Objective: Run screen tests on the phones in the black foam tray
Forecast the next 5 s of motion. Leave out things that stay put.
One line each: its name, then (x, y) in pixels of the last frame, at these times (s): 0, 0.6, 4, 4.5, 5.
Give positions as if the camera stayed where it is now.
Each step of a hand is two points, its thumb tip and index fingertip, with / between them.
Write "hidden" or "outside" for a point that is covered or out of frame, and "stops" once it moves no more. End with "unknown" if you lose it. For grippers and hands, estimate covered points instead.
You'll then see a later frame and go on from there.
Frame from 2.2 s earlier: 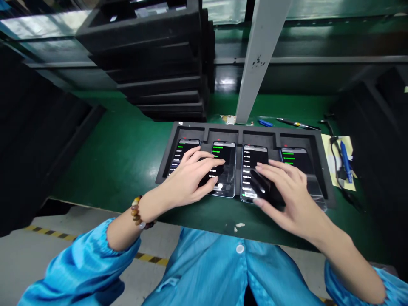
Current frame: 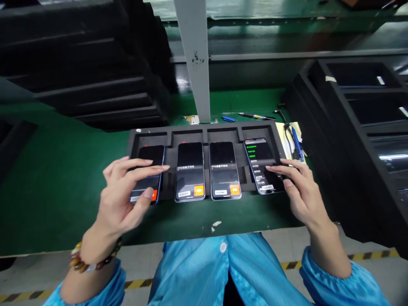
short black USB adapter cable: (288, 143) (292, 144) (295, 207) stops
short black USB adapter cable with flash drive: hidden (296, 145) hidden (266, 225) (229, 212)
short black USB adapter cable: hidden (295, 148) hidden (261, 226) (220, 212)
left hand: (154, 191)/(163, 170) (180, 171)/(197, 153) (241, 128)/(235, 135) (232, 142)/(227, 144) (232, 141)/(229, 143)
right hand: (285, 181)/(271, 170) (298, 139)/(295, 138) unknown

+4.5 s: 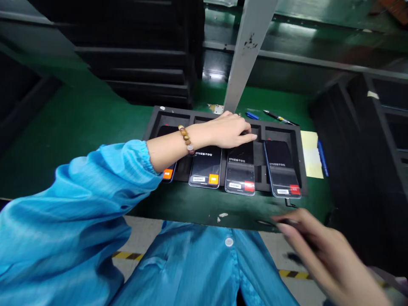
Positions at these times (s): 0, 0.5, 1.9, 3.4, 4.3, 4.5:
short black USB adapter cable with flash drive: (287, 224) (243, 205) (252, 205) (263, 215) stops
short black USB adapter cable: (277, 224) (230, 204) (234, 202) (207, 205) (205, 197) (227, 210)
left hand: (256, 137)/(247, 140) (256, 137)/(249, 139) (246, 126)/(241, 127) (223, 132)/(211, 141) (228, 129)/(205, 141) (223, 131)/(211, 142)
right hand: (282, 230)/(276, 226) (239, 208)/(237, 209) (255, 209)/(244, 197) (205, 209)/(206, 209) (203, 195)/(207, 199) (217, 200)/(218, 197)

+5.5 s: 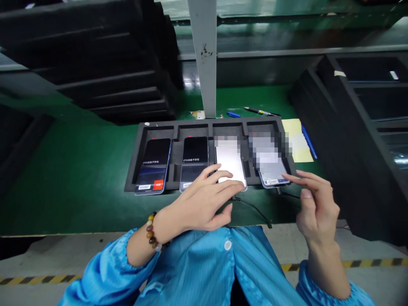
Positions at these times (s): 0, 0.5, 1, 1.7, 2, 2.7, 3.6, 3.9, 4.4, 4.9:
short black USB adapter cable: (291, 196) (291, 196) (291, 196) (290, 195) (288, 195) (292, 194) (294, 223) (166, 222) (164, 209) (162, 206)
left hand: (228, 206)/(249, 192) (229, 183)/(240, 167) (230, 182)/(240, 165) (178, 167)/(189, 153) (116, 153)/(122, 145) (130, 154)/(136, 150) unknown
right hand: (303, 191)/(292, 181) (298, 174)/(288, 161) (296, 189)/(298, 187) (274, 196)/(281, 192) (273, 195)/(280, 191) (278, 189)/(283, 189) (280, 230)/(275, 214) (163, 223)/(172, 223) (160, 209)/(168, 210) (157, 207)/(165, 210)

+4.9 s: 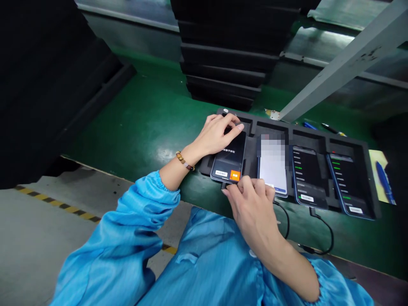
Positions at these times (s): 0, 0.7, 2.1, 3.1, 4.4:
short black USB adapter cable: (226, 190) (240, 205) stops
short black USB adapter cable with flash drive: (330, 230) hidden (325, 216) (388, 188) (388, 188)
short black USB adapter cable: (287, 218) (287, 218) (287, 218) (287, 218) (278, 200)
left hand: (243, 126)/(240, 126) (251, 134)/(255, 128) (218, 117)/(219, 116) (225, 118)/(223, 119) (226, 129)/(225, 120)
right hand: (226, 189)/(231, 194) (302, 210)/(291, 192) (307, 212)/(313, 212) unknown

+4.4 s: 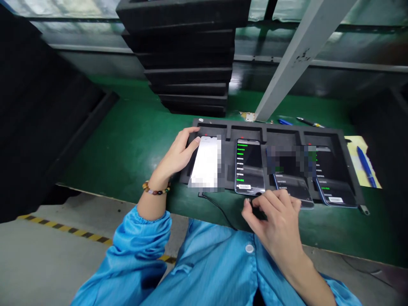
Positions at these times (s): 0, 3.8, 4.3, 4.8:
short black USB adapter cable: (256, 201) (271, 198) (265, 193) hidden
right hand: (248, 203)/(256, 215) (266, 202)/(268, 203) (260, 199)/(261, 200) (282, 214)/(283, 213)

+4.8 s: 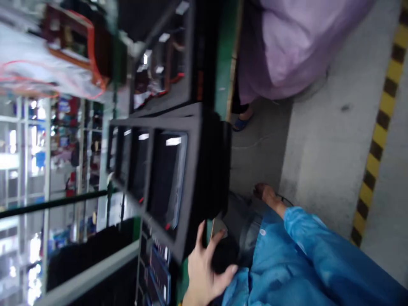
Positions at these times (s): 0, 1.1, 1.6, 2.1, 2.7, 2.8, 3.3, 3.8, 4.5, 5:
short black USB adapter cable: hidden outside outside outside (126, 249) (143, 220) (113, 277) stops
left hand: (235, 270)/(223, 233) outside outside outside outside outside outside outside outside outside

